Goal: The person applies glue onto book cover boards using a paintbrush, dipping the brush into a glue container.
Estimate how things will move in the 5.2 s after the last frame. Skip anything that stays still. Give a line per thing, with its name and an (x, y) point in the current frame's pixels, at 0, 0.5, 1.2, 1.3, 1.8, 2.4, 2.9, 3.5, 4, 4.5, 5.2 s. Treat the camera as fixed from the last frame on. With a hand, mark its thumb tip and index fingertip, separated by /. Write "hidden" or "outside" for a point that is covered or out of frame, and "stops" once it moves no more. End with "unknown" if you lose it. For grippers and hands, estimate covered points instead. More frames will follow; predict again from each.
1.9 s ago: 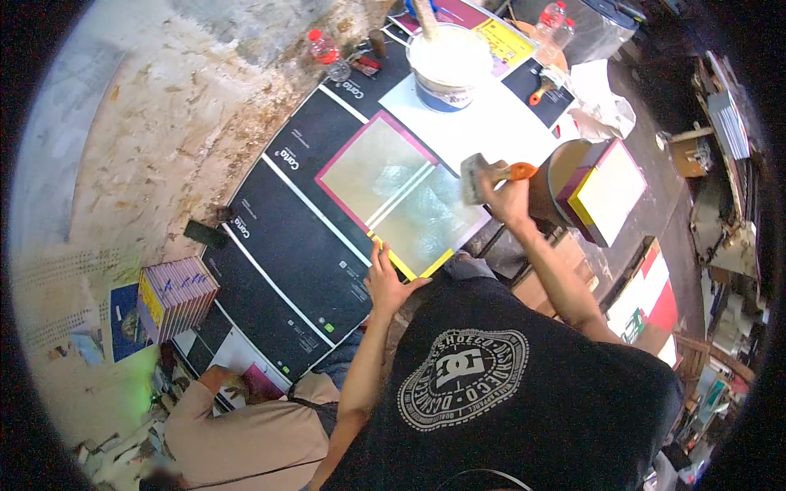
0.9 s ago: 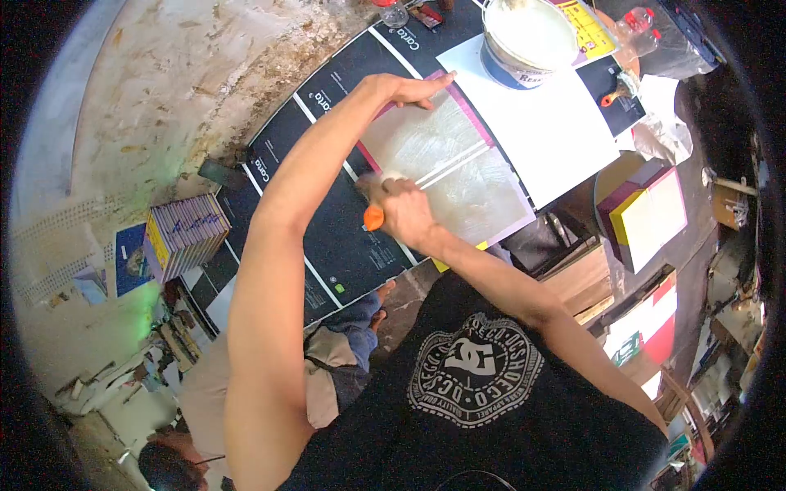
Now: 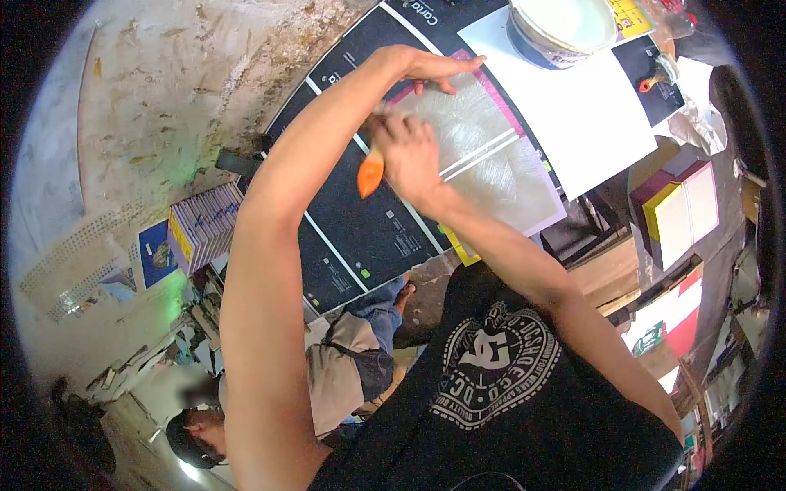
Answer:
wide paintbrush with orange handle: (375, 150) (426, 163) (440, 256) (451, 262) (435, 242) (483, 295) (468, 290) (467, 219) (501, 229) (591, 255) (546, 108)
left hand: (478, 71)/(456, 71) (474, 71)/(458, 69) (485, 86)/(457, 75) (483, 83)/(457, 74) (482, 88)/(455, 78) (484, 91)/(456, 74) unknown
right hand: (383, 147)/(377, 124) (424, 182)/(408, 158) (444, 263)/(429, 249) (457, 266)/(439, 247) (445, 242)/(425, 231) (485, 302)/(473, 293) (473, 287)/(446, 273) (475, 221)/(451, 210) (503, 237)/(480, 218) (585, 262)/(575, 246) (527, 105)/(540, 100)

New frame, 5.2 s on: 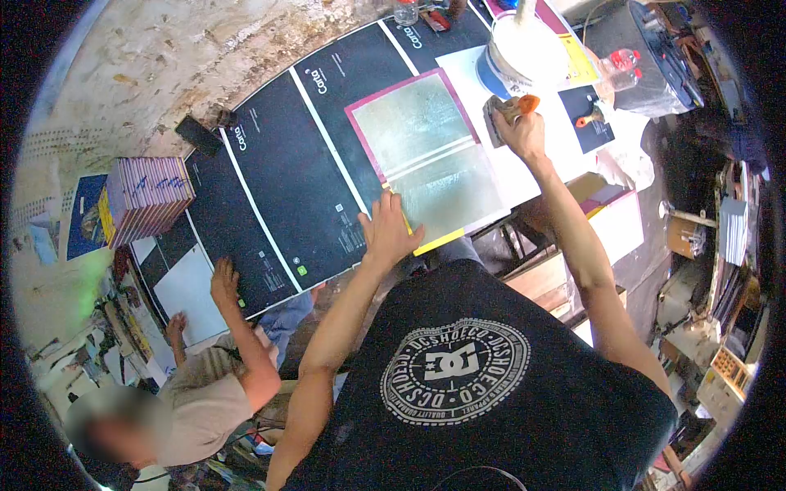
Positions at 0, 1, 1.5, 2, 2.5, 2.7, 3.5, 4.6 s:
wide paintbrush with orange handle: (506, 115) (457, 45) (485, 157) (515, 131) (461, 139) (459, 139) (517, 157) (572, 221)
book cover board with pink and yellow edges: (427, 163) (427, 163) (427, 163) (427, 163) (427, 163) (427, 163) (425, 158) (302, 231)
left hand: (421, 230)/(396, 198) (421, 226)/(397, 193) (420, 206)/(397, 194) (383, 122)/(355, 123) (418, 81)/(406, 81) (412, 85)/(400, 84) (381, 155)/(319, 138) (273, 246)/(242, 247)
right hand: (492, 111)/(501, 111) (444, 49)/(451, 41) (477, 153)/(486, 153) (522, 123)/(523, 124) (462, 134)/(466, 132) (459, 134)/(464, 131) (517, 150)/(522, 147) (581, 218)/(581, 206)

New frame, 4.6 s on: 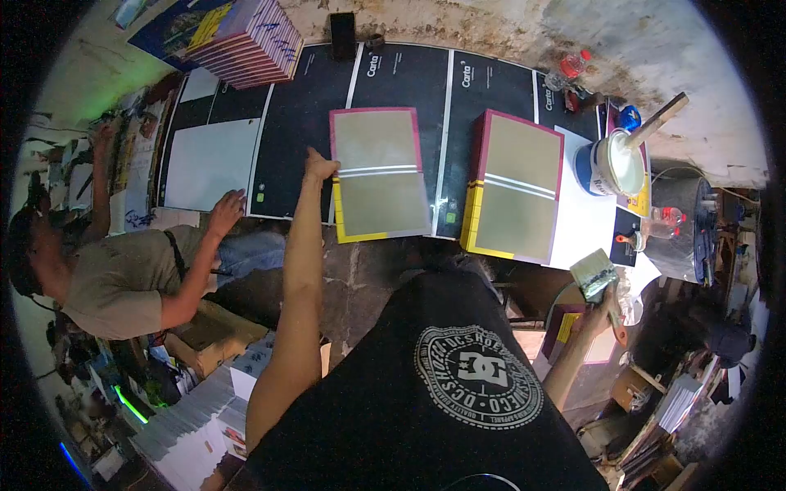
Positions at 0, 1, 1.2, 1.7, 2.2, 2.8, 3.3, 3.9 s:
wide paintbrush with orange handle: (601, 288) (641, 268) (654, 251) (661, 229) (662, 267) (670, 233) (689, 224) (682, 213)
book cover board with pink and yellow edges: (378, 172) (237, 160) stops
left hand: (341, 167)/(307, 149) (512, 208)/(513, 142) (513, 206)/(512, 146) (560, 167)/(544, 136) (564, 145)/(557, 134) (473, 119)/(471, 147) (508, 228)/(478, 213) (469, 250)/(462, 244)
right hand: (610, 288)/(611, 282) (650, 271)/(646, 269) (662, 254)/(658, 252) (668, 234)/(666, 230) (671, 272)/(667, 266) (675, 246)/(672, 233) (697, 233)/(692, 227) (692, 221)/(689, 212)

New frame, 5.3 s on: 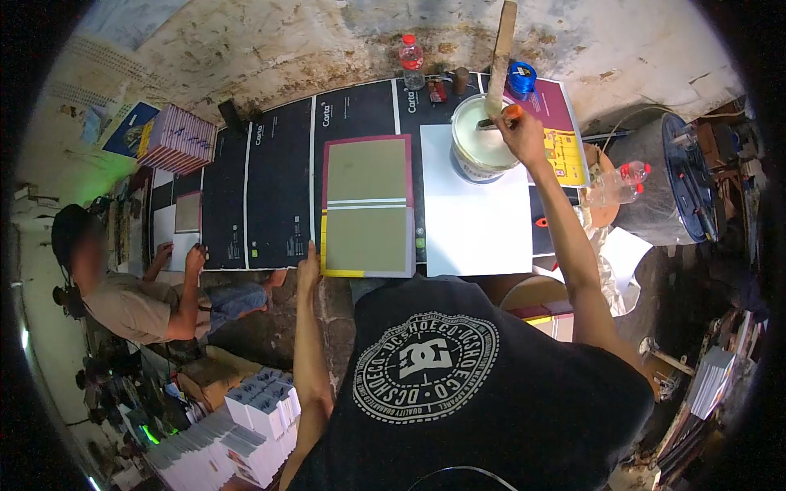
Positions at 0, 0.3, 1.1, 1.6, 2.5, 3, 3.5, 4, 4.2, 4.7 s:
wide paintbrush with orange handle: (495, 120) (515, 109) (495, 121) (458, 103) (372, 205) (339, 248) (375, 196) (368, 168) (392, 135) (377, 153)
left hand: (310, 240)/(323, 259) (309, 251)/(321, 269) (299, 324)/(314, 332) (308, 266)/(288, 257) (333, 275)/(322, 223) stops
right hand: (493, 116)/(507, 116) (512, 92)/(526, 100) (479, 109)/(495, 105) (451, 105)/(441, 78) (361, 203)/(370, 197) (342, 255)/(339, 245) (369, 203)/(372, 194) (368, 172)/(371, 164) (381, 139)/(388, 135) (377, 158)/(384, 149)

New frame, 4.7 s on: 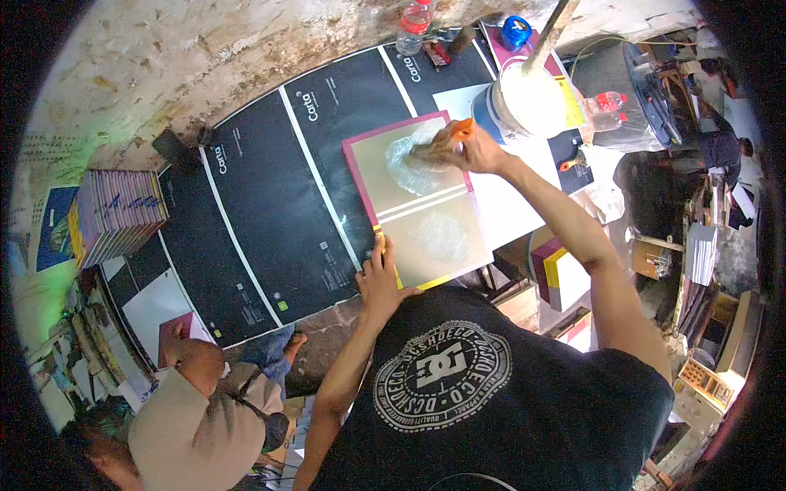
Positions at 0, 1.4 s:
wide paintbrush with orange handle: (440, 142) (391, 112)
right hand: (443, 149)/(446, 136) (392, 130)/(388, 120)

